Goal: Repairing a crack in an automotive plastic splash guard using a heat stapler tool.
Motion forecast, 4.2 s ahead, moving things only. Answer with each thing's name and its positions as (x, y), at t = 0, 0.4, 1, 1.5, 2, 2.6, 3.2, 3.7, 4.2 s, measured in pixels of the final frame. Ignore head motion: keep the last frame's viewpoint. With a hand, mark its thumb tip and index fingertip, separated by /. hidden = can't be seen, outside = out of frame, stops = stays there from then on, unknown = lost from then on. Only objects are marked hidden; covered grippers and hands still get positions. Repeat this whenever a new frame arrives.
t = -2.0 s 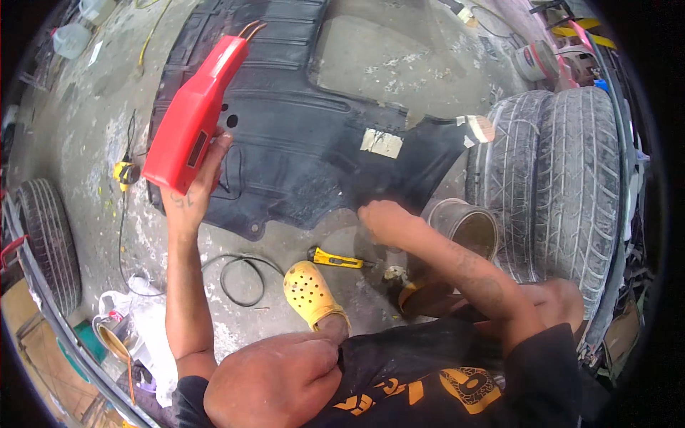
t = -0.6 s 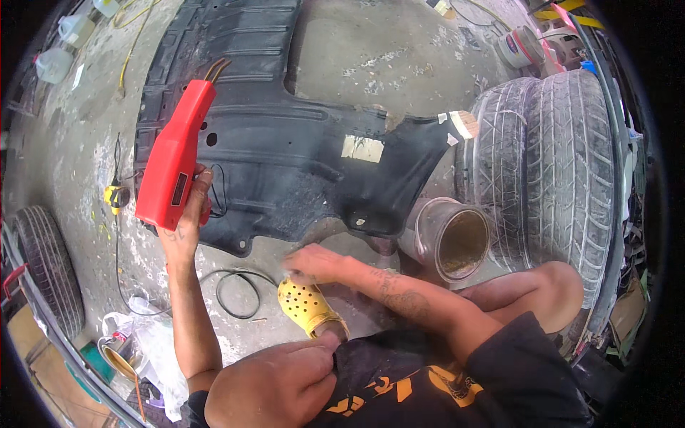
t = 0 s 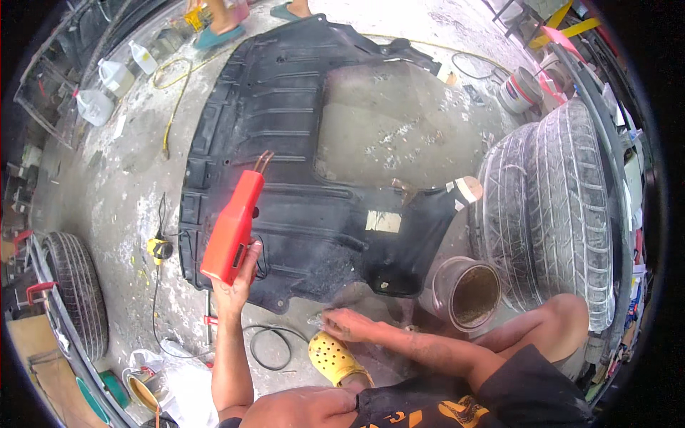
red heat stapler gun: (231, 228) (248, 225) (259, 232) (254, 230) (254, 227) (254, 226) (251, 228) (253, 227) (265, 227)
small clear plastic bag of staples: (317, 320) (317, 321) (317, 321) (314, 324) (309, 326) (324, 326) (328, 322) (324, 319) (330, 317)
left hand: (256, 247)/(250, 244) (267, 248)/(258, 244) (279, 251)/(271, 246) (276, 251)/(269, 247) (277, 247)/(271, 244) (277, 246)/(273, 244) (274, 249)/(269, 245) (276, 248)/(271, 245) (285, 251)/(275, 243)
right hand: (324, 325)/(325, 320) (330, 324)/(328, 323) (329, 323)/(331, 321) (327, 328)/(329, 327) (318, 325)/(323, 325) (331, 332)/(335, 325) (332, 328)/(332, 321) (333, 322)/(331, 317) (338, 319)/(337, 314)

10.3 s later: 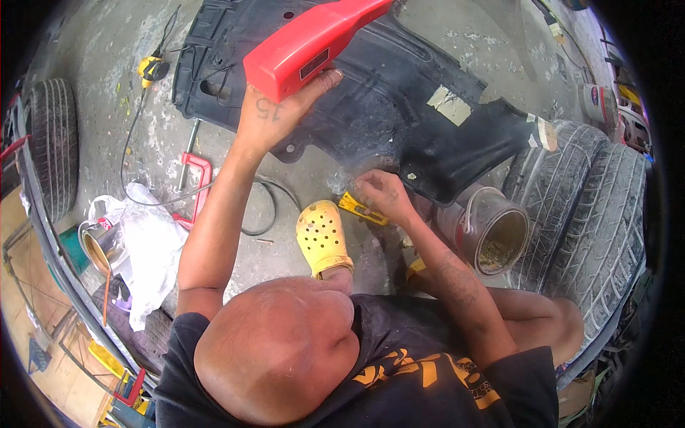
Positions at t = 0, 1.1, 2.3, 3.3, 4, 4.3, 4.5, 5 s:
left hand: (337, 79)/(325, 70) (338, 79)/(327, 70) (336, 80)/(327, 73) (338, 82)/(328, 72) (335, 80)/(324, 77) (339, 82)/(329, 77) (334, 82)/(324, 79) (323, 82)/(315, 78)
right hand: (360, 185)/(357, 183) (363, 189)/(364, 182) (364, 191)/(364, 188) (356, 187)/(357, 188) (357, 191)/(357, 181) (361, 191)/(362, 183) (361, 189)/(364, 183) (347, 199)/(353, 195)

